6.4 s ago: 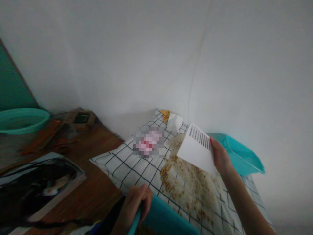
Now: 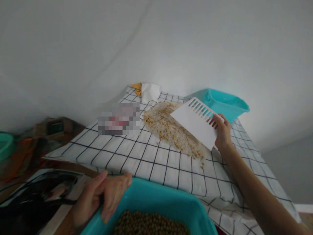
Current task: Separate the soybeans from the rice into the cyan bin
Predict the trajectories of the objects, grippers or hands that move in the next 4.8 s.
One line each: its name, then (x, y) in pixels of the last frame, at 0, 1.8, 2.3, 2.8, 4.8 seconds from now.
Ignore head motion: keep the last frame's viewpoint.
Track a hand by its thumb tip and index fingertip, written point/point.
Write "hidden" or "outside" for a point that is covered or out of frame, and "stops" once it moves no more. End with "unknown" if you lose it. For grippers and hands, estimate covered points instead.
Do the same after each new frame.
white slotted plastic scraper: (198, 122) (184, 133) (184, 133) (191, 133) (184, 136)
cyan bin with soybeans: hidden hidden hidden (156, 199) (158, 226)
pile of mixed rice and soybeans: (175, 129) (168, 117) (166, 114) (170, 121) (164, 116)
right hand: (212, 113)/(214, 123) (197, 122)/(203, 132) (200, 121)/(204, 131) (204, 120)/(210, 129) (197, 125)/(200, 133)

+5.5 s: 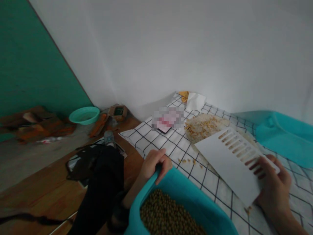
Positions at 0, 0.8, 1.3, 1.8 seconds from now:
white slotted plastic scraper: (234, 164) (233, 163) (226, 164) (230, 164)
cyan bin with soybeans: (176, 210) (175, 204) (177, 198) (176, 202)
right hand: (257, 158)/(259, 169) (256, 156)/(261, 169) (250, 157)/(257, 172) (253, 160)/(260, 175)

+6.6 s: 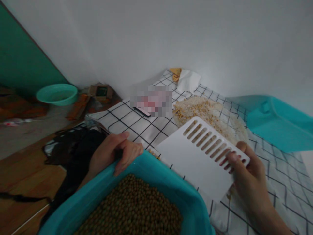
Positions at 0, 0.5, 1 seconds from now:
white slotted plastic scraper: (201, 157) (188, 155) (186, 154)
cyan bin with soybeans: (132, 202) (132, 203) (120, 200)
left hand: (132, 132)/(114, 171) (133, 131)/(115, 173) (127, 127)/(109, 164)
right hand: (227, 153)/(231, 164) (211, 161)/(215, 162) (210, 155)/(211, 155)

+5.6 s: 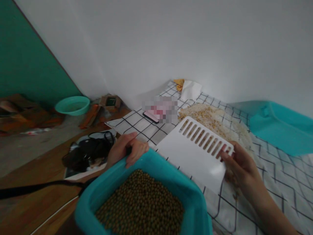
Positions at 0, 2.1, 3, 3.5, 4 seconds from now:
white slotted plastic scraper: (195, 153) (234, 144) (217, 141) (214, 144) (213, 144)
cyan bin with soybeans: hidden (185, 199) hidden hidden (183, 208)
pile of mixed rice and soybeans: (213, 123) (207, 135) (210, 126) (213, 124) (212, 123)
right hand: (220, 152)/(219, 152) (261, 145)/(261, 154) (239, 144)/(244, 147) (239, 147)/(241, 151) (236, 148)/(242, 152)

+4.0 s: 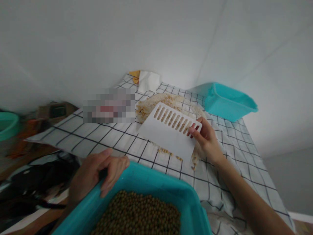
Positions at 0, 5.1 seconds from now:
white slotted plastic scraper: (170, 130) (166, 137)
left hand: (114, 149)/(103, 193) (112, 149)/(103, 183)

